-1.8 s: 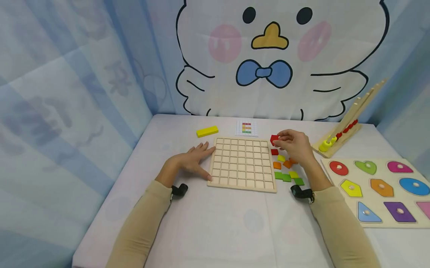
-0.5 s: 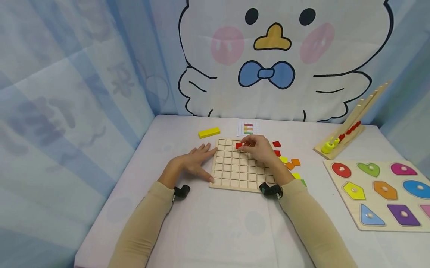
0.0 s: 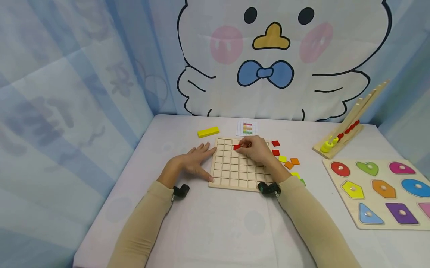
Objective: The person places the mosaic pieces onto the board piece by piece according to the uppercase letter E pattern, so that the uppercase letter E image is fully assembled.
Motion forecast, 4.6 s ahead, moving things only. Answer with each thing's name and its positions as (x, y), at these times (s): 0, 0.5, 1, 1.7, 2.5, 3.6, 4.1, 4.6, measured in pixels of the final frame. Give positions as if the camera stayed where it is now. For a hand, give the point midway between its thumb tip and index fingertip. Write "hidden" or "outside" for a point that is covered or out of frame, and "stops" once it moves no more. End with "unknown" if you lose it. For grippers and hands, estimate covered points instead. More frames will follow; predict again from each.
right hand: (239, 148) (237, 147) (238, 146) (242, 141) (266, 131) (275, 139) stops

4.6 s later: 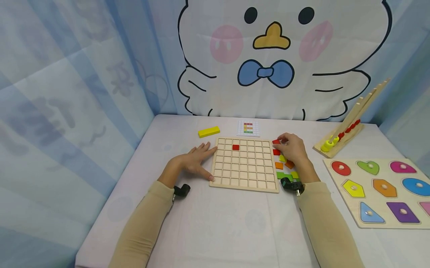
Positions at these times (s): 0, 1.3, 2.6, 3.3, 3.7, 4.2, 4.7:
red square tile: (276, 142) (268, 134) (247, 145) (245, 148) stops
right hand: (276, 142) (269, 132) (248, 145) stops

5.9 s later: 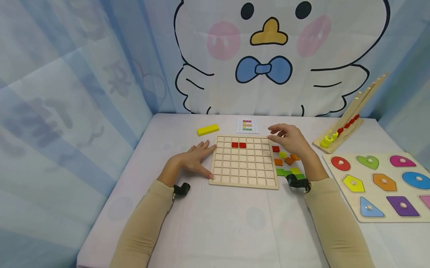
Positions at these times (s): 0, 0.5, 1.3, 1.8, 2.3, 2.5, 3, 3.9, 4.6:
red square tile: (275, 149) (275, 149) (275, 148) (276, 147) (273, 144) (271, 143) (262, 141) (252, 139) (251, 145)
right hand: (269, 133) (274, 141) (274, 149) (275, 147) (272, 145) (269, 144) (261, 143) (251, 141) (250, 145)

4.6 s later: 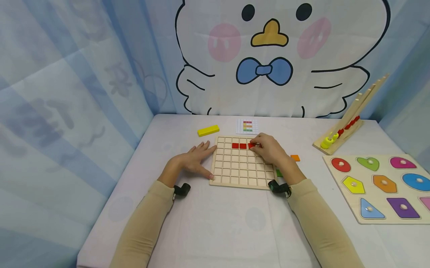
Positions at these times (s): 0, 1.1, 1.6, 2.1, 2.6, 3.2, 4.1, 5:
yellow square tile: (283, 157) (283, 157) (283, 157) (283, 157) (283, 157) (283, 157) (282, 154) (277, 150)
right hand: (251, 145) (250, 145) (251, 140) (262, 140) (272, 142) (280, 149) (280, 154) (276, 145)

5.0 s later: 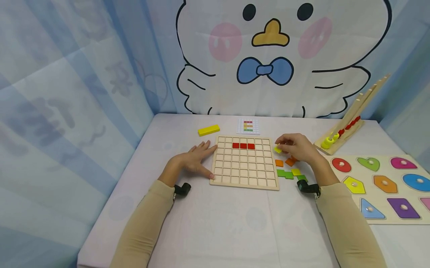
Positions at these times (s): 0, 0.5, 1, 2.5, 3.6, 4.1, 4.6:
yellow square tile: (277, 150) (269, 146) (262, 143) (239, 147) (236, 151) stops
right hand: (277, 145) (270, 145) (264, 143) (241, 148) stops

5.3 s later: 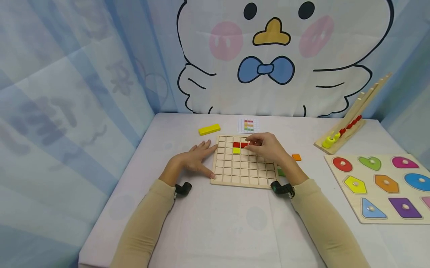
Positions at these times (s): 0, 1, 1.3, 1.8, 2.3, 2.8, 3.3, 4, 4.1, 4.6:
orange square tile: hidden (280, 162) (280, 162) (280, 162) (279, 162) (279, 160) (277, 154) (263, 149) (261, 149) (251, 149)
right hand: (246, 144) (273, 148) (277, 155) (278, 160) (278, 161) (278, 160) (275, 150) (265, 148) (263, 149) (253, 150)

